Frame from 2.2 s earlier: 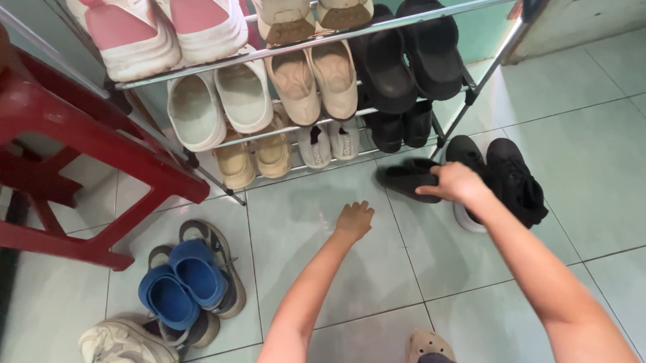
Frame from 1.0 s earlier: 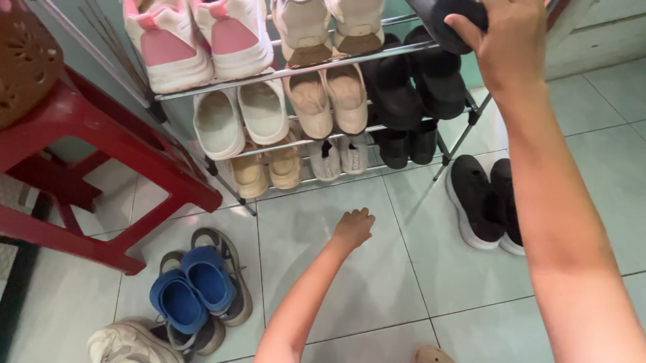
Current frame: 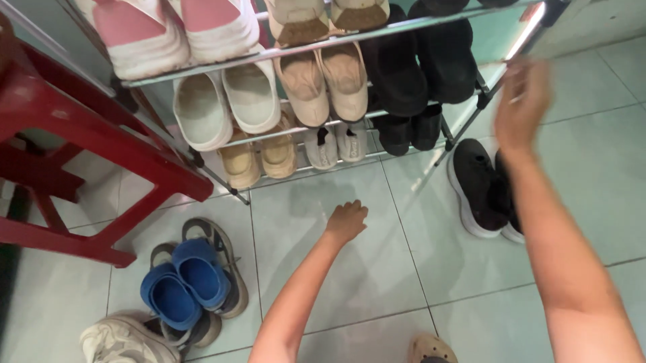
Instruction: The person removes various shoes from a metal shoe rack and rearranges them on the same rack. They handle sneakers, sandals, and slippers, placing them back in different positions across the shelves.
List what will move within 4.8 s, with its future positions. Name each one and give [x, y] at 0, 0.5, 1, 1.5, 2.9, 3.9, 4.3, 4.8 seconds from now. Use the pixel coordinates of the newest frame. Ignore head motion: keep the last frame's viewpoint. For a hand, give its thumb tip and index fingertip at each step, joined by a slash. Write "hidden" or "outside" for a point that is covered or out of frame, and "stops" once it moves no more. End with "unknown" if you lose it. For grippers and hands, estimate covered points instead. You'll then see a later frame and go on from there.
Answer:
pair of black strap shoes: [409, 132] [399, 131] [405, 135] [425, 187] [408, 171] stops
grey slip-on shoe: [320, 146] [320, 146] [320, 146] [320, 146] [322, 140] [329, 187] [327, 230] [325, 182]
grey slip-on shoe: [350, 141] [350, 141] [350, 141] [350, 141] [351, 137] [372, 178] [362, 222] [356, 174]
left hand: [363, 226]/[362, 215] [377, 209]/[377, 197] [366, 215]/[366, 204] [370, 232]/[369, 221] [331, 158]/[325, 139] [340, 235]/[343, 228] [334, 261]/[341, 254] [345, 212]/[346, 203]
right hand: [508, 72]/[506, 75] [405, 142]/[404, 112] [415, 141]/[414, 123] [447, 209]/[444, 187] [355, 151]/[357, 126] [373, 234]/[376, 224] [372, 259]/[373, 249] [370, 200]/[372, 191]

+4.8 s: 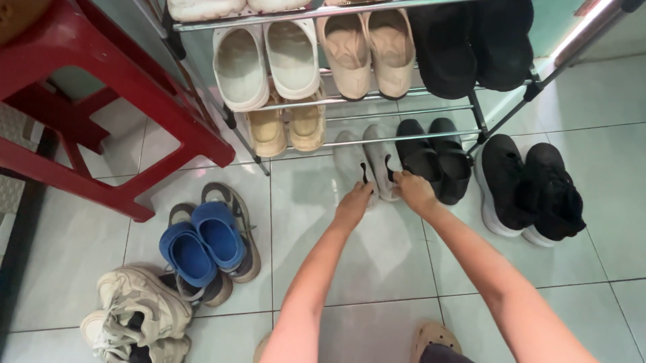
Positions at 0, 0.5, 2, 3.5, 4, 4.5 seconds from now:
grey slip-on shoe: [354, 164] [338, 186] stops
tan woven sandal: [266, 131] [266, 131] [289, 196] [286, 224] stops
tan woven sandal: [306, 125] [306, 125] [334, 182] [323, 202] stops
white clog: [240, 68] [240, 68] [240, 68] [240, 68] [237, 68] [249, 102]
white clog: [292, 58] [292, 58] [292, 58] [292, 58] [290, 58] [317, 89]
left hand: [367, 197]/[369, 189] [296, 166]/[291, 148] [302, 251]/[304, 228] [265, 112]/[253, 85] [252, 120]/[248, 106] [259, 193]/[267, 173]
right hand: [394, 189]/[398, 180] [340, 164]/[338, 141] [344, 238]/[334, 219] [303, 111]/[293, 82] [301, 104]/[295, 91] [335, 170]/[327, 165]

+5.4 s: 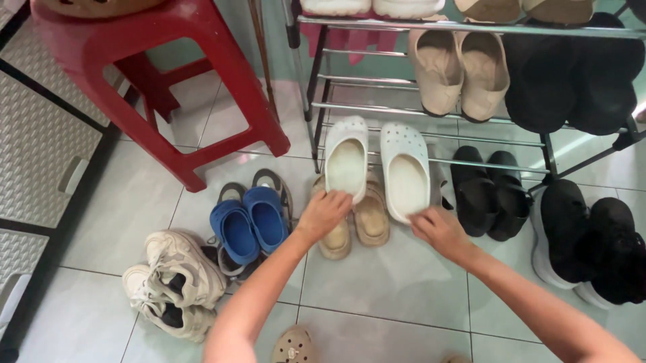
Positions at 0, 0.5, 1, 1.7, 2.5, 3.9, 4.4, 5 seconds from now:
white clog: [346, 159] [342, 117] [341, 107] stops
white clog: [406, 171] [386, 117] [378, 106] stops
beige ballet flat: [437, 72] [437, 72] [437, 72] [437, 72] [437, 76] [424, 120] [417, 109] [421, 114]
beige ballet flat: [483, 76] [483, 76] [483, 76] [483, 76] [494, 79] [471, 125] [453, 110] [461, 112]
left hand: [346, 208]/[349, 198] [341, 159]/[344, 151] [340, 150]/[340, 148] [405, 139]/[397, 119] [422, 144]/[429, 127] [417, 168]/[426, 150] [418, 159]/[421, 141] [500, 148]/[503, 114]
right hand: [413, 226]/[411, 218] [385, 162]/[385, 155] [374, 153]/[373, 145] [463, 120]/[478, 107] [477, 137]/[496, 126] [463, 174]/[475, 166] [441, 150]/[451, 140] [566, 126]/[593, 111]

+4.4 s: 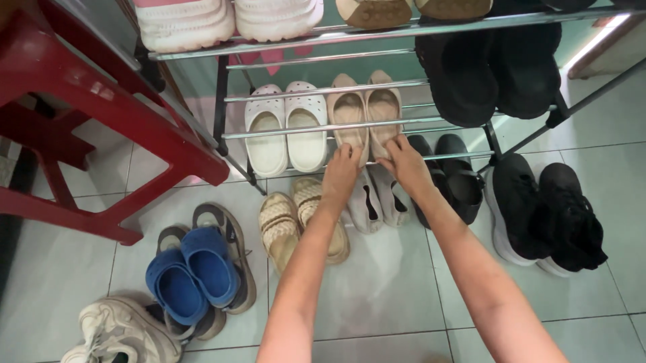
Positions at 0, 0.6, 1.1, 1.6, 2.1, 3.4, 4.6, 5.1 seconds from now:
black leather flat: [568, 4] [568, 4] [568, 4] [568, 4] [568, 4] [568, 4] outside [606, 18]
black clog: [458, 78] [458, 78] [465, 62] [466, 109] [443, 219] [441, 103] outside outside
black clog: [526, 72] [526, 72] [523, 59] [528, 92] [502, 203] [477, 103] [507, 141] [507, 141]
left hand: [360, 170]/[359, 151] [434, 155]/[427, 120] [465, 120]/[475, 102] [451, 190]/[460, 165] [413, 274]/[425, 262] [432, 156]/[438, 150] [599, 9]/outside [596, 130]/[624, 78]
right hand: [379, 160]/[387, 148] [497, 121]/[520, 103] [513, 122]/[531, 92] [518, 178]/[537, 153] [494, 273]/[503, 257] [472, 159]/[478, 136] unknown

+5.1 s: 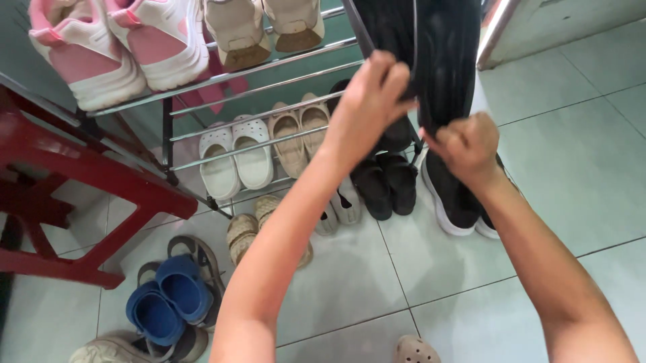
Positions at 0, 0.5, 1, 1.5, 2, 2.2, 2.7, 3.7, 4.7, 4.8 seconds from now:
black leather flat: [387, 35] [361, 136] [333, 111] [354, 87] [360, 69] [362, 74] stops
black leather flat: [448, 61] [404, 151] [404, 71] [398, 62] stops
beige sneaker with brown heel: [237, 32] [237, 32] [237, 32] [237, 32] [237, 32] [237, 32] [236, 23] [272, 150] [266, 94] [267, 92]
beige sneaker with brown heel: [295, 25] [295, 25] [295, 25] [295, 25] [295, 25] [295, 25] [281, 22] [341, 143] [301, 81] [301, 82]
left hand: [408, 109]/[398, 73] [371, 235]/[360, 219] [357, 176]/[341, 153] [377, 136]/[366, 109] [384, 127]/[380, 91] [366, 134]/[364, 95] [260, 47]/outside [287, 219]/[289, 213] [297, 127]/[282, 106] [297, 126]/[282, 103]
right hand: [423, 133]/[443, 136] [403, 196]/[412, 194] [400, 107]/[410, 99] [395, 93]/[408, 81] [406, 97]/[412, 76] [402, 89]/[408, 72] [285, 33]/outside [359, 195]/[361, 193] [316, 109]/[314, 93] [319, 113]/[314, 94]

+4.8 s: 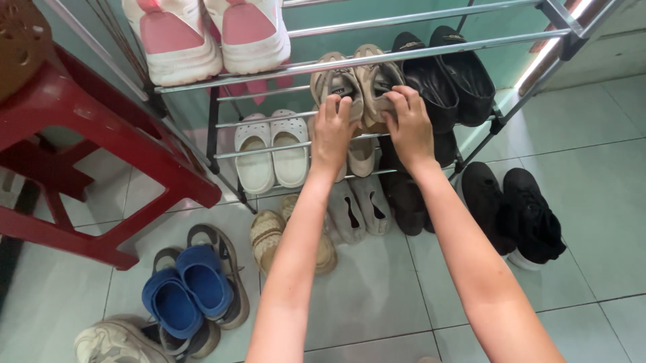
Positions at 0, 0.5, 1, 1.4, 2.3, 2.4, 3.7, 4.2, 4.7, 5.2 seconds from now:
tan woven sandal: [320, 247] [320, 247] [320, 247] [320, 247] [320, 247] [320, 247] [320, 247] [320, 247] [320, 247] [302, 229]
beige sneaker with brown heel: [335, 86] [332, 99] stops
beige sneaker with brown heel: [380, 81] [368, 90] stops
pink and white sneaker: [174, 40] [174, 40] [199, 34] [206, 43] [214, 149] [211, 161] [234, 115] [236, 96] [239, 104] [239, 104]
pink and white sneaker: [248, 35] [248, 35] [254, 29] [271, 40] [321, 165] [317, 176] [286, 109] [282, 88] [286, 97] [286, 97]
left hand: [357, 125]/[350, 100] [323, 112]/[299, 83] [212, 36]/outside [221, 60]/[174, 21] [247, 236]/[215, 234] [240, 252]/[207, 248] [253, 153]/[230, 132] [247, 135]/[226, 113] [259, 182]/[242, 162] [282, 259]/[267, 257]
right hand: [386, 115]/[388, 95] [353, 111]/[360, 86] [246, 47]/outside [257, 65]/[276, 28] [349, 244]/[354, 242] [343, 250]/[352, 246] [277, 163]/[279, 137] [267, 134]/[269, 107] [294, 201]/[297, 189] [308, 253]/[309, 229]

